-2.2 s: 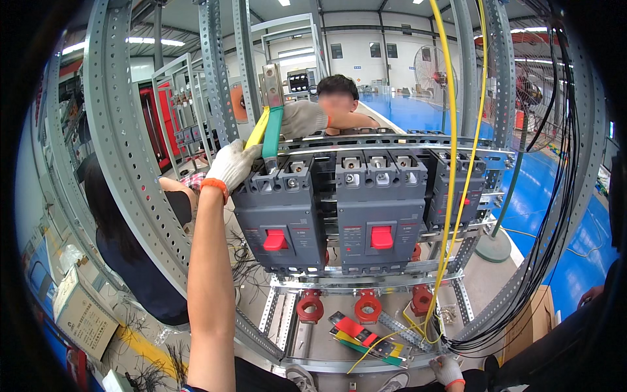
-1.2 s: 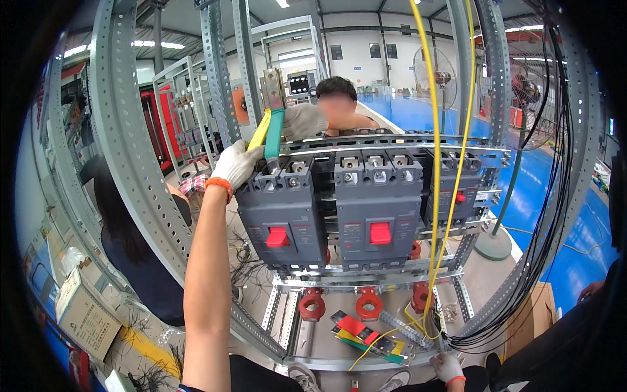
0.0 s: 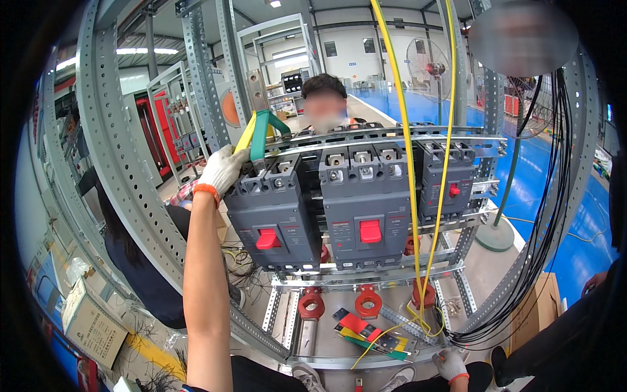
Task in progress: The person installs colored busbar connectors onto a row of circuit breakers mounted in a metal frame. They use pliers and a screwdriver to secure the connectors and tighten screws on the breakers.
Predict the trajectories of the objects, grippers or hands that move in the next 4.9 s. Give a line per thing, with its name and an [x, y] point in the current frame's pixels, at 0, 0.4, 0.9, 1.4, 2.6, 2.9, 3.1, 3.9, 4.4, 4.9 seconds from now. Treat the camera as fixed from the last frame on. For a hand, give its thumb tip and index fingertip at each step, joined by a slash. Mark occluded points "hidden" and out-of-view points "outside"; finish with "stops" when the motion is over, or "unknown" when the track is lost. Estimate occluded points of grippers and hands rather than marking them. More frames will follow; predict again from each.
left hand: [238, 160]/[249, 155] [248, 152]/[242, 155] [235, 154]/[233, 161] [252, 150]/[241, 163] [271, 106]/[266, 112] [270, 108]/[264, 114] [273, 107]/[266, 113] [270, 108]/[261, 113] stops

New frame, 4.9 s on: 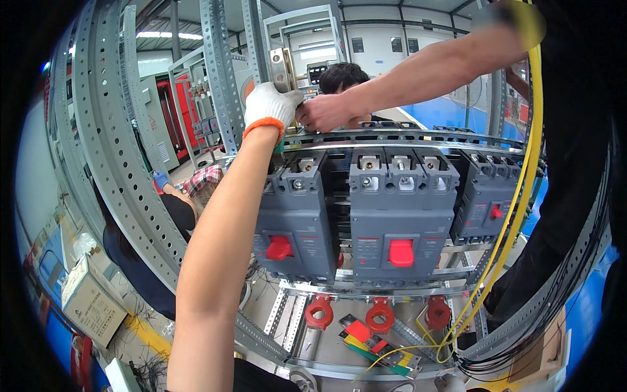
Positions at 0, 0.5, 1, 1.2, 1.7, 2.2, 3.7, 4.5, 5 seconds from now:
left hand: [295, 93]/[282, 96] [299, 93]/[286, 95] [298, 92]/[287, 94] [297, 92]/[285, 95] [298, 93]/[287, 97] [304, 95]/[289, 98] [299, 94]/[286, 96] [317, 88]/[299, 87] [302, 92]/[284, 79]
right hand: [433, 383]/[439, 383] [437, 386]/[436, 381] [439, 385]/[438, 381] [437, 384]/[439, 381] [436, 387]/[438, 381] [439, 384]/[438, 380] [434, 382]/[437, 380] [437, 378]/[441, 378] [434, 368]/[433, 368]

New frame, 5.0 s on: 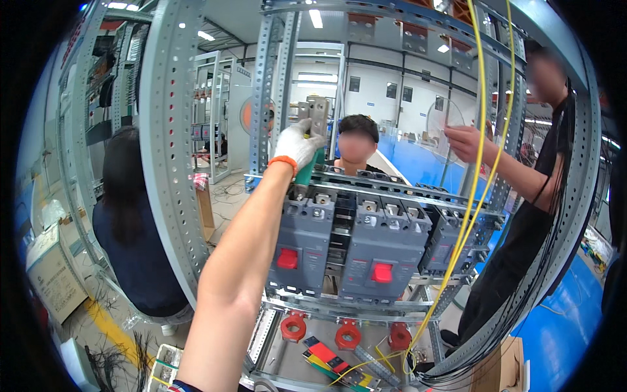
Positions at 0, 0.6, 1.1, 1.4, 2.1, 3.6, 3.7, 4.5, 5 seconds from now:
left hand: [324, 138]/[310, 120] [329, 134]/[316, 138] [327, 137]/[313, 138] [317, 139]/[312, 135] [293, 155]/[290, 163] [271, 326]/[265, 317] [312, 386]/[309, 385] outside outside
right hand: [397, 391]/[396, 391] outside outside outside outside outside outside unknown

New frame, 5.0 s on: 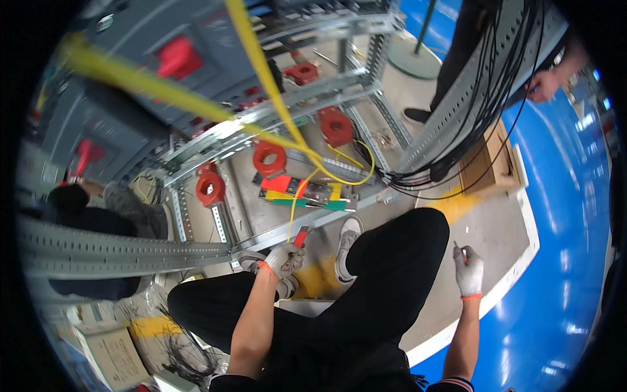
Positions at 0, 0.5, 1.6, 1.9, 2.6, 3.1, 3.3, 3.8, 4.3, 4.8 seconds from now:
red-sleeved busbar connector: [299, 240] [284, 288] [180, 242] [191, 234] hidden hidden hidden hidden hidden hidden
orange T-handle hex key: [463, 255] [407, 291] [286, 271] [293, 252] [317, 234] [307, 233] [306, 233] [304, 228] [303, 221] [274, 235]
left hand: [297, 248]/[302, 249] [268, 321]/[282, 294] [115, 250]/[135, 218] [152, 245]/[171, 218] unknown
right hand: [456, 251]/[459, 259] [384, 300]/[383, 273] [251, 218]/[265, 248] [264, 204]/[276, 229] [303, 242]/[316, 241] [293, 240]/[306, 244] [292, 239]/[304, 242] [303, 242]/[317, 243] [290, 230]/[303, 234] [265, 239]/[276, 246]

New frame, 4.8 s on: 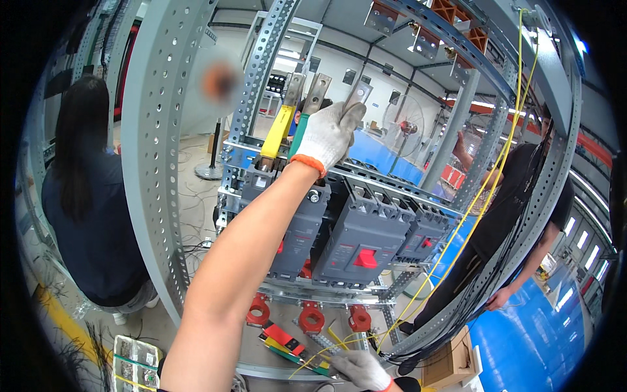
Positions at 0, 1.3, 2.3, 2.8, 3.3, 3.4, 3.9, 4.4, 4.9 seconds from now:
red-sleeved busbar connector: [348, 120] [333, 126] [333, 126] [335, 128] [331, 128] [329, 129] [331, 129] [328, 132] [321, 136]
orange T-handle hex key: [338, 359] [381, 276] [398, 267] [367, 262] [325, 267] [328, 266] [369, 282] [328, 241] [353, 259]
left hand: [360, 107]/[354, 125] [348, 100]/[343, 121] [347, 102]/[342, 121] [347, 102]/[345, 121] [347, 103]/[337, 117] [346, 103]/[336, 117] [347, 103]/[343, 122] [346, 100]/[341, 116] [342, 102]/[338, 116]
right hand: [335, 359]/[331, 366] [420, 236]/[393, 283] [443, 219]/[419, 252] [362, 258]/[363, 248] [276, 299]/[272, 288] [294, 288]/[288, 280] [400, 249]/[377, 273] [311, 243]/[299, 252] [386, 229]/[366, 228]

